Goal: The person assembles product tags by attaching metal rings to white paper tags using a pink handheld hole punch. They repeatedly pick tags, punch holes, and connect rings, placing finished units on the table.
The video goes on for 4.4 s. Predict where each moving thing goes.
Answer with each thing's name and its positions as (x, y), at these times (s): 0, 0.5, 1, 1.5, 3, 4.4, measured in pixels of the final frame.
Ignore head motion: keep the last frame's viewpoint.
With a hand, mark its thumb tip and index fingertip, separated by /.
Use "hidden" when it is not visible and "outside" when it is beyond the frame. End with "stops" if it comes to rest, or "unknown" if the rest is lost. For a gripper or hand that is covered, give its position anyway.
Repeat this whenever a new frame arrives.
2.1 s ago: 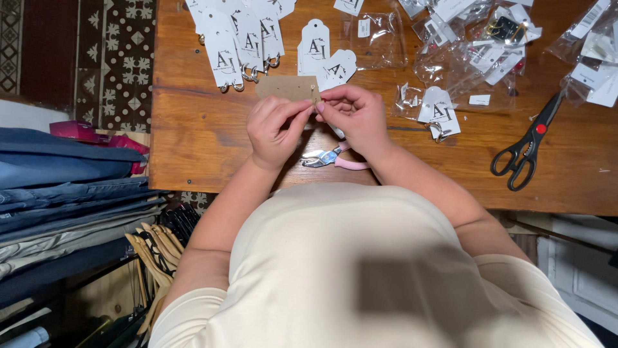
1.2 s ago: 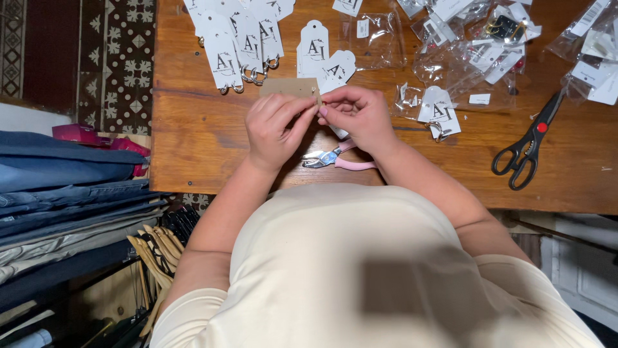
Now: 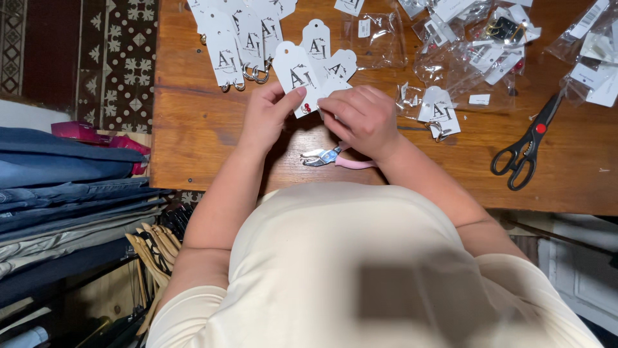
white tag with red earrings: (297, 79) (301, 79) (304, 80) (243, 59) (250, 68) (250, 68)
white card with silver earrings: hidden (326, 111) (326, 111) (326, 111) (336, 113) (391, 115)
left hand: (309, 87)/(305, 99) (308, 88)/(300, 107) (310, 89)/(298, 101) (241, 70)/(229, 81) (318, 119)/(317, 105) (353, 139)/(354, 105)
right hand: (324, 106)/(319, 102) (328, 101)/(334, 90) (310, 118)/(314, 90) (325, 100)/(325, 78) (335, 127)/(335, 106) (401, 96)/(403, 85)

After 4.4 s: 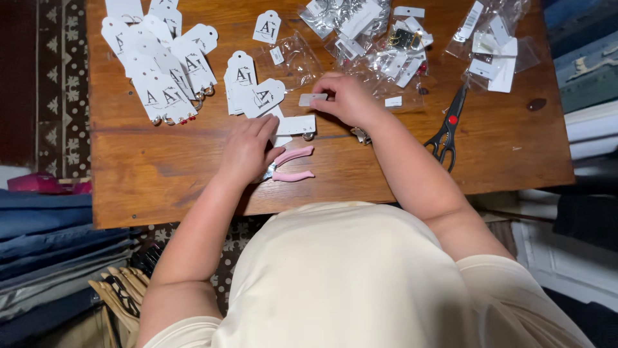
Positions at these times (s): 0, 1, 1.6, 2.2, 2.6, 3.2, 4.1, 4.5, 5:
small white card: (313, 100) (404, 60) (470, 56) (487, 58) stops
empty clear plastic bag: (293, 61) (293, 61) (293, 61) (293, 61) (293, 49) (342, 86) outside (528, 24) (565, 13)
empty clear plastic bag: (396, 96) (396, 96) (396, 96) (391, 85) (409, 87) (429, 110) (497, 38) (517, 59) (527, 52)
left hand: (281, 150)/(277, 119) (319, 83)/(321, 65) (282, 123)/(280, 112) (297, 132)/(288, 114) (317, 76)/(304, 49) (326, 95)/(337, 70) outside (514, 43)/(529, 34) (569, 22)/outside
right hand: (313, 106)/(313, 96) (405, 70)/(424, 53) (449, 58)/(466, 41) (361, 105)/(354, 102) (395, 88)/(444, 51) (459, 96)/(458, 95) (525, 35)/(538, 17) (576, 44)/(565, 33) (580, 31)/(575, 29)

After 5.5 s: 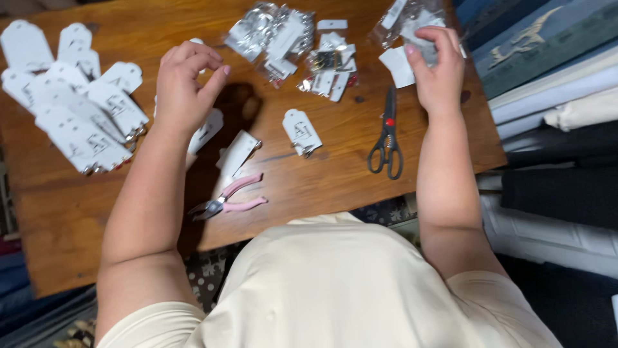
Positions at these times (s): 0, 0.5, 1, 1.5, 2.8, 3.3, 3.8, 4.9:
pink hole punch: (224, 201) (224, 201) (224, 201) (224, 201) (224, 201) (224, 201) (236, 207) (222, 156)
white logo tag: (206, 130) (206, 130) (206, 130) (187, 135) (205, 147) (180, 132) (185, 129) (155, 137)
stack of white logo tags: (175, 133) (175, 133) (175, 133) (175, 133) (175, 133) (198, 128) hidden (103, 150)
empty clear plastic bag: (432, 34) (416, 51) stops
left hand: (226, 68)/(220, 73) (189, 173)/(184, 167) (209, 161)/(180, 135) (188, 158)/(158, 144) (187, 142)/(191, 148) (160, 133)/(157, 120) (178, 140)/(184, 148) (143, 148)/(153, 148)
right hand: (409, 47)/(416, 35) (264, 156)/(243, 142) (260, 155)/(248, 148) (200, 141)/(204, 137) (199, 148)/(198, 129) (208, 117)/(212, 107) (250, 219)/(233, 197) (209, 174)/(220, 149)

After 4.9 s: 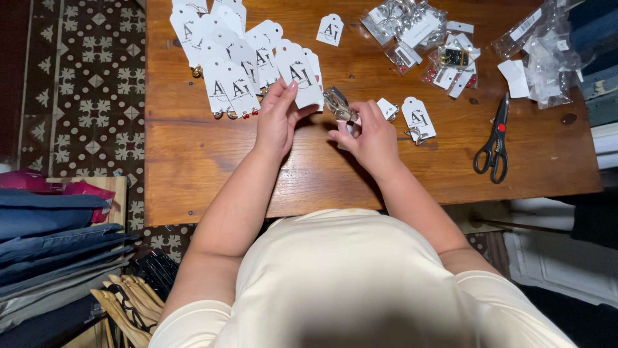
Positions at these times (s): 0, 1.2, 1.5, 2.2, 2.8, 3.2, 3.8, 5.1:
pink hole punch: (345, 116) (339, 124) (340, 143) (327, 115) (336, 112) (325, 121) stops
white logo tag: (299, 76) (295, 77) (323, 100) (283, 73) (281, 80) (274, 76) (280, 77) (290, 80)
left hand: (292, 83)/(299, 87) (287, 84)/(293, 93) (319, 106)/(324, 110) (283, 81)/(285, 99) (281, 88)/(280, 101) (276, 85)/(276, 97) (280, 84)/(276, 103) (291, 86)/(286, 103)
right hand: (331, 130)/(351, 108) (339, 135)/(319, 128) (345, 124)/(323, 123) (328, 143)/(318, 116) (333, 138)/(325, 114) (326, 141)/(317, 125) stops

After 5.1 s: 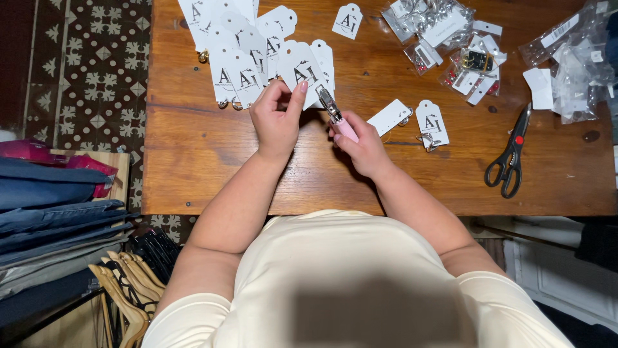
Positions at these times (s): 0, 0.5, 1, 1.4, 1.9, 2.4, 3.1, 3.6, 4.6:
pink hole punch: (337, 117) (337, 118) (337, 118) (337, 119) (338, 122) (341, 118) (337, 127) (336, 140) (328, 133)
right hand: (336, 137)/(331, 124) (336, 137)/(331, 125) (335, 137)/(331, 127) (335, 138)/(331, 127) (336, 138)/(334, 129) (336, 138)/(336, 123) (347, 150)/(326, 134) (337, 159)/(321, 142) (331, 160)/(316, 139)

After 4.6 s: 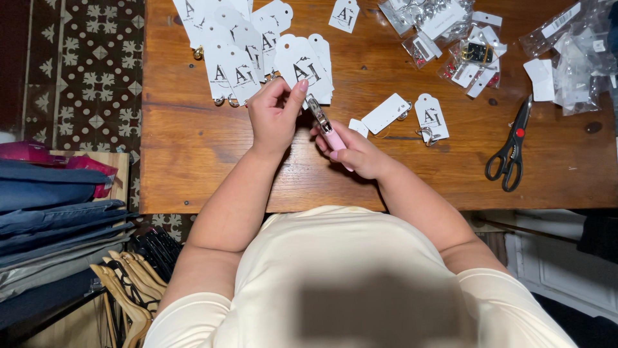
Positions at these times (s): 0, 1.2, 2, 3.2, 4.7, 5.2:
pink hole punch: (325, 129) (331, 129) (353, 130) (379, 96) (375, 91) (353, 92)
white logo tag: (303, 71) (308, 74) (287, 61) (298, 146) stops
white logo tag: hidden hidden hidden (324, 61) (340, 68) (325, 63)
left hand: (304, 81)/(298, 102) (308, 85)/(302, 105) (278, 72)/(284, 88) (316, 93)/(300, 86) (315, 77)/(328, 80) (327, 97)/(327, 79)
right hand: (329, 156)/(313, 135) (328, 146)/(325, 138) (359, 155)/(333, 130) (378, 128)/(353, 97) (376, 110)/(347, 88) (347, 115)/(340, 89)

